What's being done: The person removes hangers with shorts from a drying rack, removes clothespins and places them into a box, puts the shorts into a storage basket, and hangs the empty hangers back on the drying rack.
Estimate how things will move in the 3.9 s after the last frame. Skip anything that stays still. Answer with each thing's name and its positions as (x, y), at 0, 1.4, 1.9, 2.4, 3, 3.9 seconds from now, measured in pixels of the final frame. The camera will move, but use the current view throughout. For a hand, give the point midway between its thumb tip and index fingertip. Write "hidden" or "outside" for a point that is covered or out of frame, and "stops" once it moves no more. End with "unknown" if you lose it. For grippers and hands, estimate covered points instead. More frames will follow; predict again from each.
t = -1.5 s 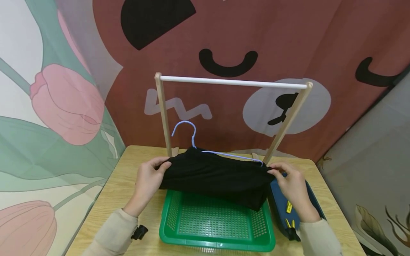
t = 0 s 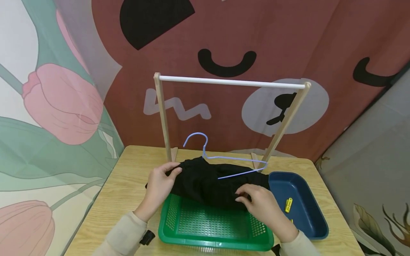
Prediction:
light blue wire hanger: (206, 166) (215, 173) (219, 174) (221, 174) (234, 173) (270, 167)
left hand: (183, 167) (189, 171) (193, 173) (188, 169) (168, 164) (167, 166)
right hand: (238, 199) (234, 174) (234, 169) (235, 169) (252, 166) (290, 165)

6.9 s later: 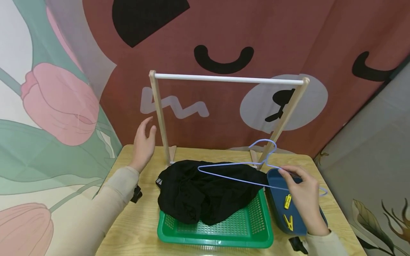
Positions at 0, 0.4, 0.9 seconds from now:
light blue wire hanger: (262, 173) (261, 173) (253, 162)
left hand: (155, 121) (158, 108) (162, 110)
right hand: (283, 169) (279, 167) (273, 157)

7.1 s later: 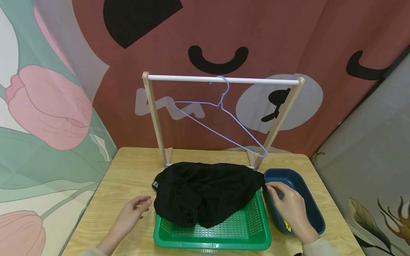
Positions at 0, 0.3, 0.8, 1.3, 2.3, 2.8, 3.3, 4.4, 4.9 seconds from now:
black shorts: (206, 193) (206, 193) (206, 193) (206, 193) (205, 193) (204, 193) (201, 193) (195, 196) (196, 198)
left hand: (152, 199) (158, 210) (160, 215) stops
right hand: (269, 187) (269, 188) (269, 189) (267, 186) (252, 170) (251, 170) (239, 182) (219, 229) (224, 220)

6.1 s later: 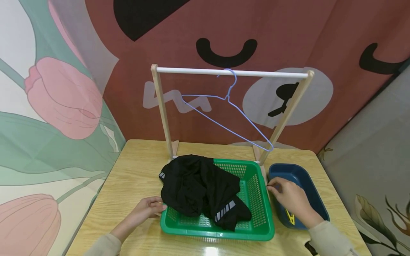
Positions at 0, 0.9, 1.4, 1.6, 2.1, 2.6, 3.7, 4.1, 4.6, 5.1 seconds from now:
black shorts: (202, 190) (202, 190) (202, 190) (202, 190) (202, 190) (202, 189) (202, 189) (205, 190) (215, 197) (219, 198)
left hand: (165, 205) (165, 204) (163, 196) (161, 188) (169, 174) (176, 163) (177, 163) (193, 170) (223, 193) (231, 211)

